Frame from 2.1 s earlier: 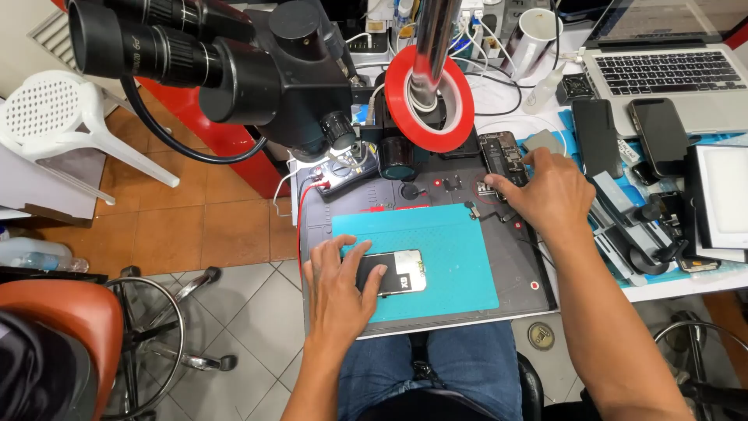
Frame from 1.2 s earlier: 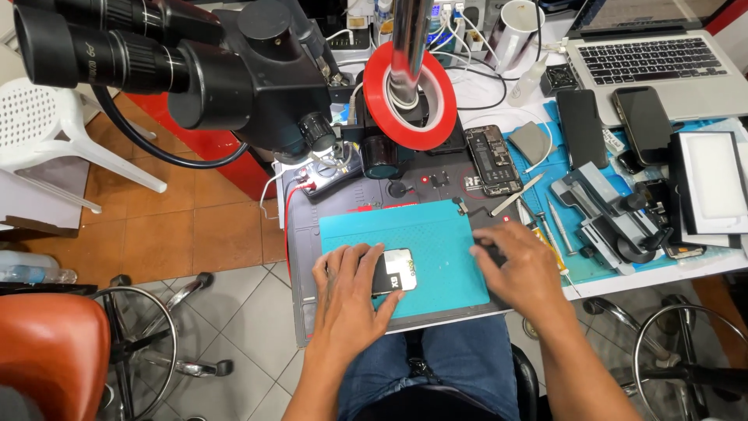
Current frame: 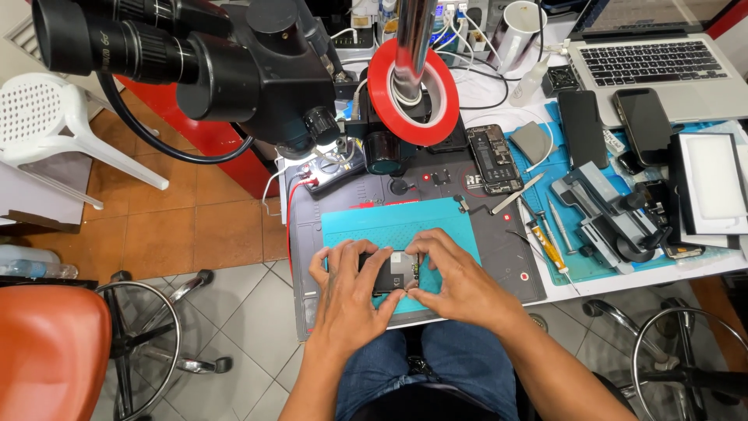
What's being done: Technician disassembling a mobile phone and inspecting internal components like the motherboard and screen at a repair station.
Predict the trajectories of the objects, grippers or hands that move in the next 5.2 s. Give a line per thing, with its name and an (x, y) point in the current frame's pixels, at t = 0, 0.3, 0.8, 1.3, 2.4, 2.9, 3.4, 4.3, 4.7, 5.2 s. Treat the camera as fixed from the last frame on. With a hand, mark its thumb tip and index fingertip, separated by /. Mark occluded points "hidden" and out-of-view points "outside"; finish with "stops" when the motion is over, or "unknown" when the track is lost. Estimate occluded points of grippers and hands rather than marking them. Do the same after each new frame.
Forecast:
replacement phone screen: (389, 271) (393, 275) (402, 257) (408, 243) (377, 250) (385, 254) stops
black GX-13PRO box tray with white insert: (714, 185) (714, 185) (714, 185) (714, 185) (714, 185) (714, 185) (713, 174) (592, 178) (491, 240) (577, 224)
black box lid with white lining: (680, 196) (680, 196) (680, 196) (680, 196) (680, 196) hidden hidden (556, 211) (473, 259) (517, 261)
white foam sheet: (715, 178) (715, 178) (715, 178) (715, 178) (715, 178) (715, 178) (718, 171) (562, 218) (493, 238) hidden
left hand: (402, 287)/(390, 252) (404, 290)/(392, 255) (404, 299)/(367, 238) (403, 295)/(374, 241) (369, 281)/(353, 250) (371, 281)/(358, 259) (373, 280)/(359, 257) stops
right hand: (410, 292)/(407, 257) (421, 257)/(411, 236) (443, 248)/(442, 241) (453, 266)/(454, 252) (430, 281)/(431, 263) (659, 224)/(646, 215) (665, 201)/(736, 176) (583, 250)/(545, 175) (481, 292)/(509, 234) (651, 247)/(539, 207)

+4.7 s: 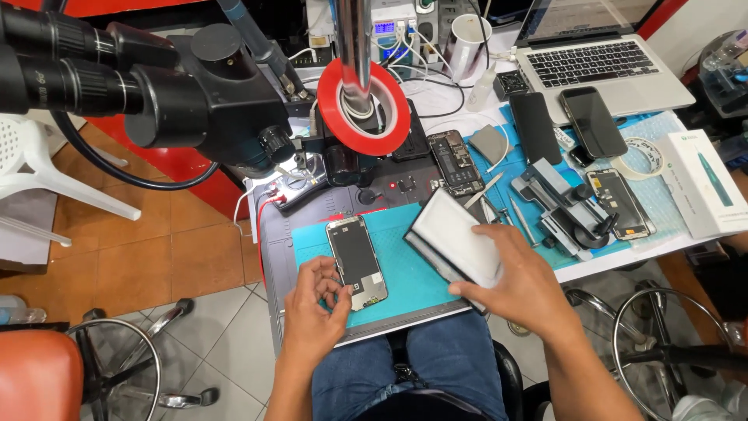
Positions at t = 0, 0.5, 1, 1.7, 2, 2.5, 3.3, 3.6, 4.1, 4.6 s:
replacement phone screen: (356, 263) (357, 262) (357, 262) (355, 263) (353, 262) (306, 251) (279, 266) (270, 271) stops
black GX-13PRO box tray with white insert: (457, 239) (524, 215) (511, 217) (508, 219) (505, 228) (412, 281) (373, 288) (368, 286) (376, 292) (376, 292)
white foam sheet: (458, 237) hidden hidden hidden hidden (410, 278) (369, 283) (364, 281) stops
left hand: (348, 288)/(333, 264) (348, 287)/(333, 262) (348, 288)/(333, 263) (347, 288)/(333, 264) (346, 288)/(330, 264) (304, 282)/(279, 272) (290, 298)/(259, 291) (282, 305)/(250, 299) stops
right hand: (452, 290)/(474, 232) (589, 230)/(491, 203) (576, 230)/(480, 209) (572, 236)/(476, 216) (506, 272)/(511, 213) (410, 330)/(430, 254) (380, 299)/(376, 269) (379, 300)/(371, 264) (381, 289)/(369, 281) (382, 283)/(383, 283)

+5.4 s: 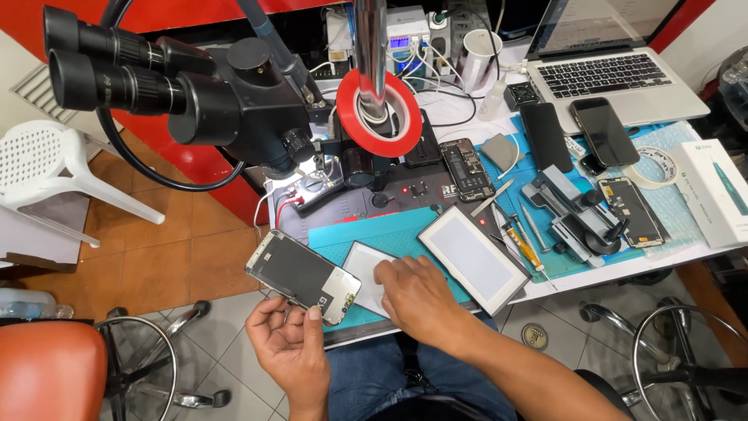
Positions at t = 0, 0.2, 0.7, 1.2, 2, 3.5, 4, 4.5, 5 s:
replacement phone screen: (303, 277) (299, 281) (336, 280) (344, 282) (387, 285) (423, 274) (390, 287) stops
white foam sheet: (376, 278) (426, 230) (532, 223) (519, 215) (539, 239) stops
left hand: (312, 311)/(280, 301) (309, 314)/(276, 305) (344, 312)/(329, 290) (351, 316)/(321, 288) (402, 325)/(345, 290) (350, 312)/(345, 299) (349, 295)/(339, 282) (349, 296)/(347, 281) (350, 297)/(351, 284)
right hand: (391, 297)/(385, 283) (450, 256)/(451, 250) (548, 251)/(552, 246) (498, 210)/(514, 190) (405, 327)/(419, 264) (439, 306)/(453, 263) (410, 320)/(414, 272) (408, 326)/(410, 286) (406, 322)/(411, 295)

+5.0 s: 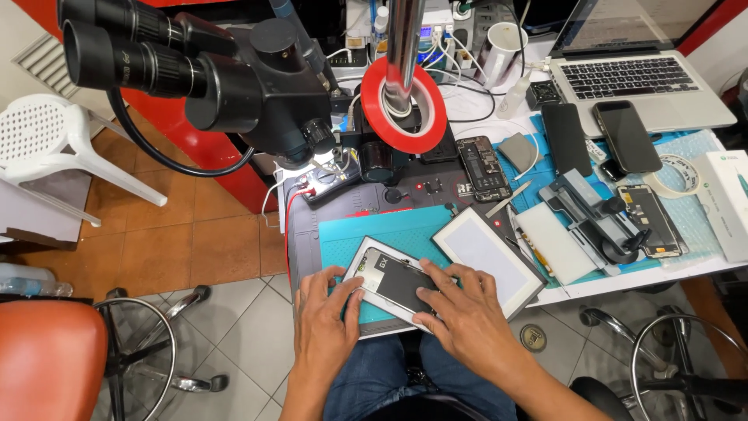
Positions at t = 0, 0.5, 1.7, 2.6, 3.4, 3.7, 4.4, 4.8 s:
black box lid with white lining: (489, 258) (489, 258) (489, 258) (484, 262) (416, 261) (384, 277) (393, 284) (359, 293)
left hand: (359, 292)/(360, 279) (417, 324)/(413, 303) (420, 312)/(400, 278) (423, 300)/(406, 264) (394, 321)/(353, 265) (362, 324)/(335, 263) (372, 312)/(400, 336) (336, 316)/(343, 325)
right hand: (415, 320)/(421, 293) (422, 322)/(429, 286) (431, 334)/(432, 313) (485, 304)/(513, 255) (447, 304)/(440, 310) (414, 344)/(397, 330) (417, 331)/(412, 314) (428, 369)/(425, 302)

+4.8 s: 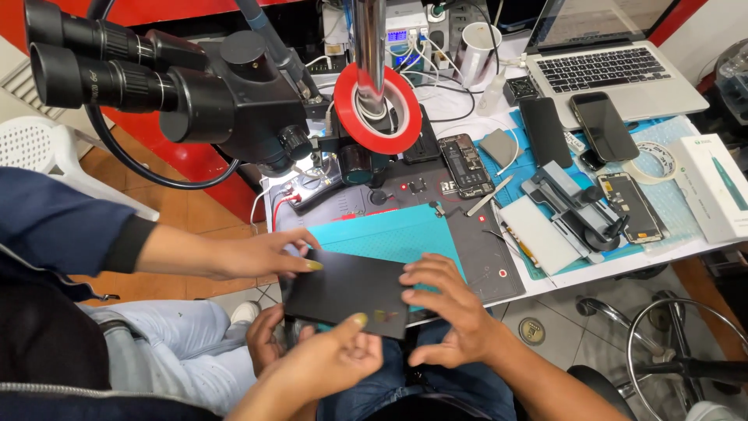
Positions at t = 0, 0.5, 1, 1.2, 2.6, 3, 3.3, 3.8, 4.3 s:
opened phone body with exposed battery: (465, 166) (465, 166) (459, 158) (468, 174) (387, 281) stops
black box lid with white lining: (348, 292) (63, 216) hidden hidden hidden hidden hidden hidden hidden
left hand: (327, 317)/(334, 326) (138, 247)/(147, 229) (342, 286)/(313, 269) (330, 285)/(302, 266) (335, 284)/(312, 266) (335, 285)/(312, 265) (335, 284)/(312, 266) (335, 283)/(319, 270) (376, 306)/(352, 256)
right hand: (413, 360)/(407, 295) (461, 181)/(501, 138) (450, 180)/(482, 140) (458, 206)/(487, 162) unknown

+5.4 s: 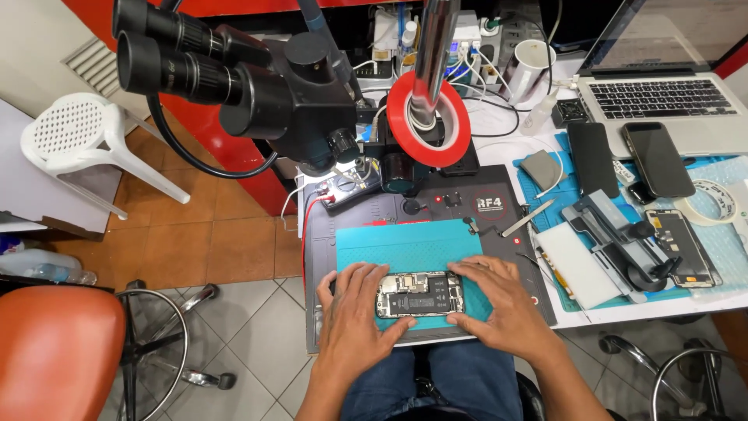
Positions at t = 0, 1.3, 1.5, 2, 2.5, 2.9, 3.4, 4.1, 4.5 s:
left hand: (416, 318)/(388, 271) (414, 322)/(428, 295) (415, 322)/(424, 291) (377, 297)/(361, 277) (376, 296)/(360, 278) (377, 296)/(361, 278) (379, 297)/(362, 278) (413, 321)/(387, 263) (413, 319)/(384, 264)
right hand: (448, 320)/(449, 268) (447, 322)/(447, 273) (447, 323)/(448, 273) (473, 261)/(474, 250) (455, 217)/(457, 221) (491, 203)/(492, 209) (524, 394)/(550, 399) (487, 338)/(487, 289) (440, 320)/(445, 264)

